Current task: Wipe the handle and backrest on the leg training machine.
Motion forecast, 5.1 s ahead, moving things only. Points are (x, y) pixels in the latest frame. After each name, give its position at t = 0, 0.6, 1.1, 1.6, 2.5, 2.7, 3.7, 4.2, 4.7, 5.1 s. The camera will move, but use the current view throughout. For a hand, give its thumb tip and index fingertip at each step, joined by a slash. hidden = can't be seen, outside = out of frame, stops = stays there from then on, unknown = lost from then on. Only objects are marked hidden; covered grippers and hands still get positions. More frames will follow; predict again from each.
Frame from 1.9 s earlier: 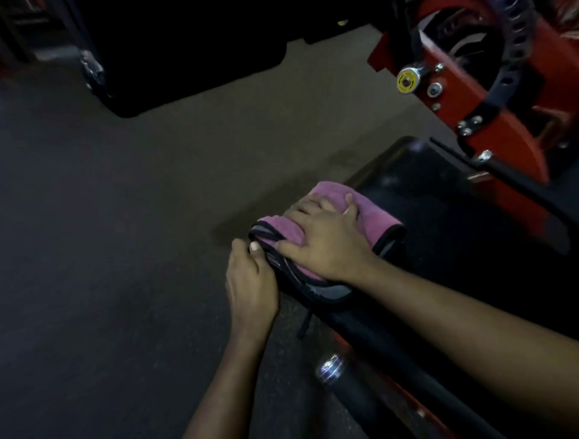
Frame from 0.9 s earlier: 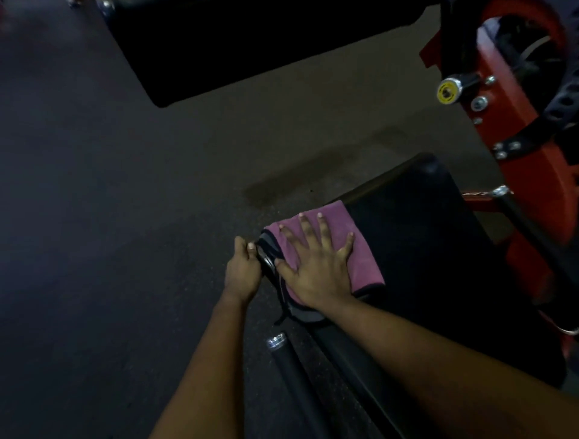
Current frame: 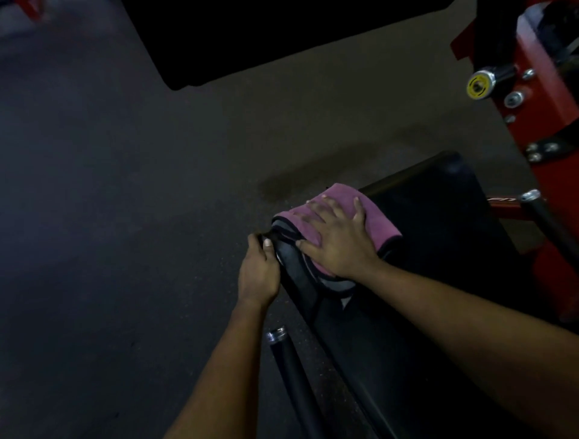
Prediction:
pink cleaning cloth with dark trim: (337, 235) (341, 227) (366, 223) (379, 216) (398, 211) (399, 211) (444, 175) (447, 181) (413, 191) (469, 191)
left hand: (269, 238)/(269, 242) (269, 236)/(269, 243) (265, 237)/(265, 239) (275, 223)/(280, 234) (275, 224)/(278, 238) (302, 207)/(300, 219) (316, 206)/(319, 225) stops
right hand: (299, 238)/(303, 210) (298, 222)/(310, 208) (330, 228)/(330, 202) (338, 211)/(349, 187) (362, 208)/(365, 187) (363, 201)/(374, 179) (409, 165)/(421, 153) (412, 171)/(424, 157) (380, 184)/(384, 176) (439, 175)/(455, 152)

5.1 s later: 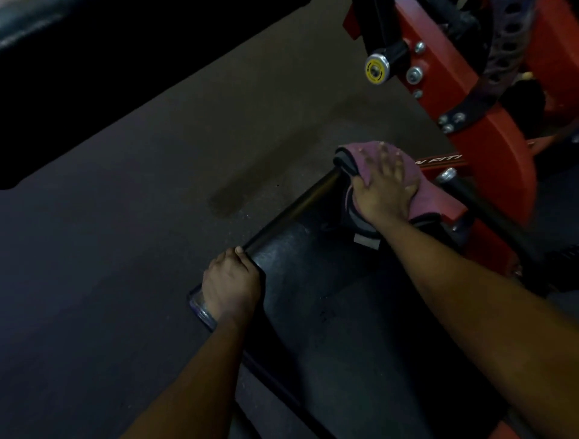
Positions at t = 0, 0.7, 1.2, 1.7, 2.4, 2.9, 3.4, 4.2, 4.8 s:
pink cleaning cloth with dark trim: (389, 186) (383, 231) (396, 225) (404, 213) (360, 256) (336, 279) (307, 365) (291, 273) (296, 321)
left hand: (237, 249)/(245, 269) (238, 251)/(246, 269) (238, 252)/(246, 268) (239, 251)/(246, 269) (240, 249)/(244, 265) (205, 280)/(211, 294) (202, 287)/(209, 271) (197, 286)/(208, 271) (202, 295)/(207, 275)
right hand: (356, 177)/(367, 148) (343, 227)/(355, 193) (350, 215)/(373, 184) (364, 197)/(388, 170) (319, 250)/(333, 214) (291, 264)/(308, 228) (257, 369)/(262, 323) (243, 258)/(260, 227) (256, 296)/(280, 265)

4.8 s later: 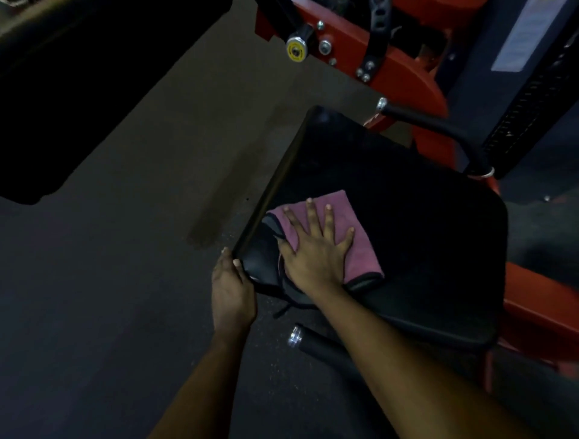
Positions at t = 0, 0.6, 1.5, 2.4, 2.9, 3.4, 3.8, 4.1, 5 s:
pink cleaning cloth with dark trim: (324, 244) (362, 270) (392, 243) (364, 223) (379, 193) (376, 179) (388, 192) (383, 157) (423, 192)
left hand: (236, 259)/(231, 249) (261, 252)/(243, 234) (281, 227)/(267, 208) (277, 224)/(266, 208) (288, 196)/(285, 182) (295, 185)/(286, 170) (295, 187)/(285, 171) (298, 186)/(285, 170) (299, 185)/(285, 169)
right hand: (283, 239)/(291, 207) (317, 249)/(337, 221) (353, 219)/(370, 194) (323, 214)/(339, 185) (341, 178)/(353, 153) (339, 169)/(350, 143) (349, 192)/(356, 164) (347, 147)/(353, 124) (385, 187)/(396, 161)

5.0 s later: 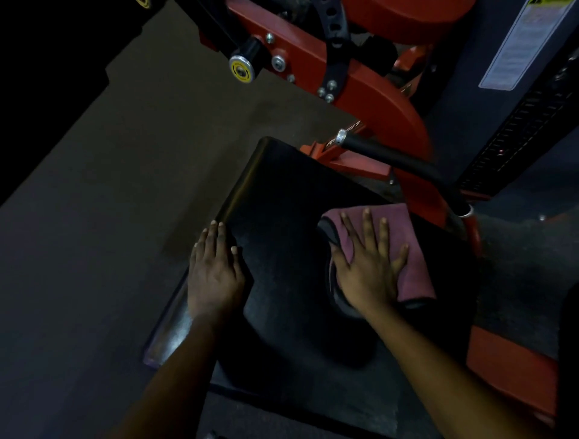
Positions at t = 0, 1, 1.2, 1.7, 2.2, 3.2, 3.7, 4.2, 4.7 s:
pink cleaning cloth with dark trim: (376, 256) (376, 273) (365, 349) (399, 424) (360, 375) (387, 407) (410, 423) (441, 396) (453, 299)
left hand: (231, 248)/(219, 225) (234, 248)/(219, 228) (235, 250)/(219, 229) (254, 333)/(247, 293) (249, 341)/(250, 292) (251, 319)/(255, 294) (302, 332)/(304, 308) (323, 282)/(326, 263) (329, 266)/(333, 247)
right hand: (335, 247)/(349, 214) (336, 251)/(356, 223) (321, 326)/(343, 288) (351, 380)/(376, 346) (304, 361)/(310, 320) (336, 395)/(349, 353) (357, 407)/(371, 361) (384, 370)/(417, 333) (422, 273)/(442, 251)

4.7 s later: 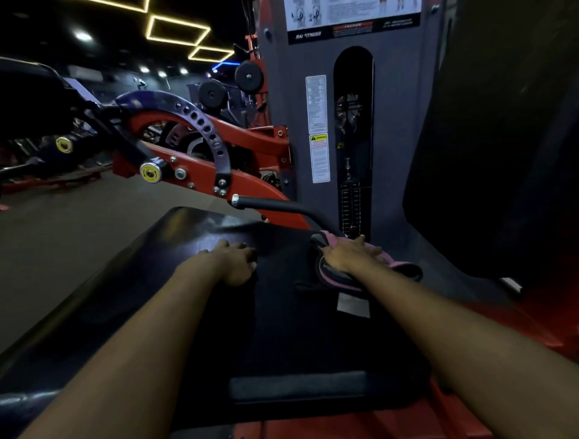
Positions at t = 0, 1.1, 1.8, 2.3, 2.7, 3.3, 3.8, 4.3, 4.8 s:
pink cleaning cloth with dark trim: (357, 261) (337, 249) (298, 249) (383, 307) (379, 308) (401, 289) (357, 272) (359, 246) (338, 235)
left hand: (248, 262)/(248, 255) (239, 261)/(240, 245) (226, 259)/(219, 247) (268, 260)/(265, 243) (286, 264)/(286, 247) (289, 270)/(291, 268) (287, 276)/(289, 274) (268, 267)/(267, 260) (261, 259)/(258, 243)
right hand: (324, 244)/(331, 230) (309, 250)/(302, 234) (267, 256)/(262, 236) (357, 298)/(342, 289) (368, 291)/(372, 278) (360, 275)/(373, 265) (335, 267)/(361, 250) (335, 233)/(343, 230) (307, 226)/(306, 218)

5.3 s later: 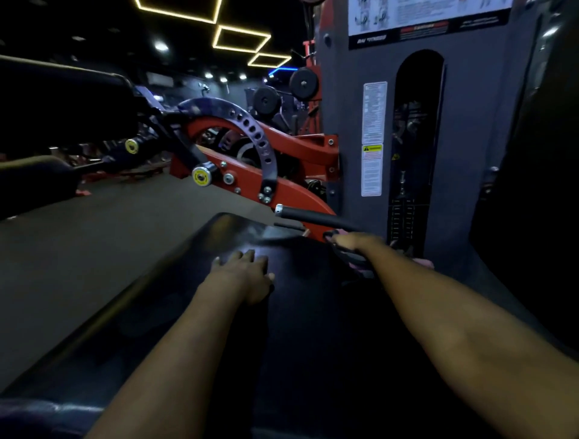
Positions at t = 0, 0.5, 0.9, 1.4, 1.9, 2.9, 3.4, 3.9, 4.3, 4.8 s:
pink cleaning cloth with dark trim: (365, 252) (329, 245) (253, 222) (225, 218) (218, 216) (199, 232) (185, 243) (166, 252) (166, 264) (68, 339)
left hand: (271, 274)/(265, 256) (224, 250)/(206, 246) (203, 249)/(187, 252) (187, 259)/(169, 253) (184, 257)/(162, 267) (147, 251)/(130, 259) (53, 341)/(26, 365) (31, 341)/(21, 366) (12, 358)/outside outside
right hand: (324, 234)/(332, 232) (301, 232)/(303, 224) (221, 211)/(222, 209) (195, 228)/(198, 228) (192, 226)/(203, 230) (159, 251)/(163, 248) (130, 261)/(157, 255) (98, 283)/(123, 285) (112, 278)/(137, 269) outside/(22, 365)

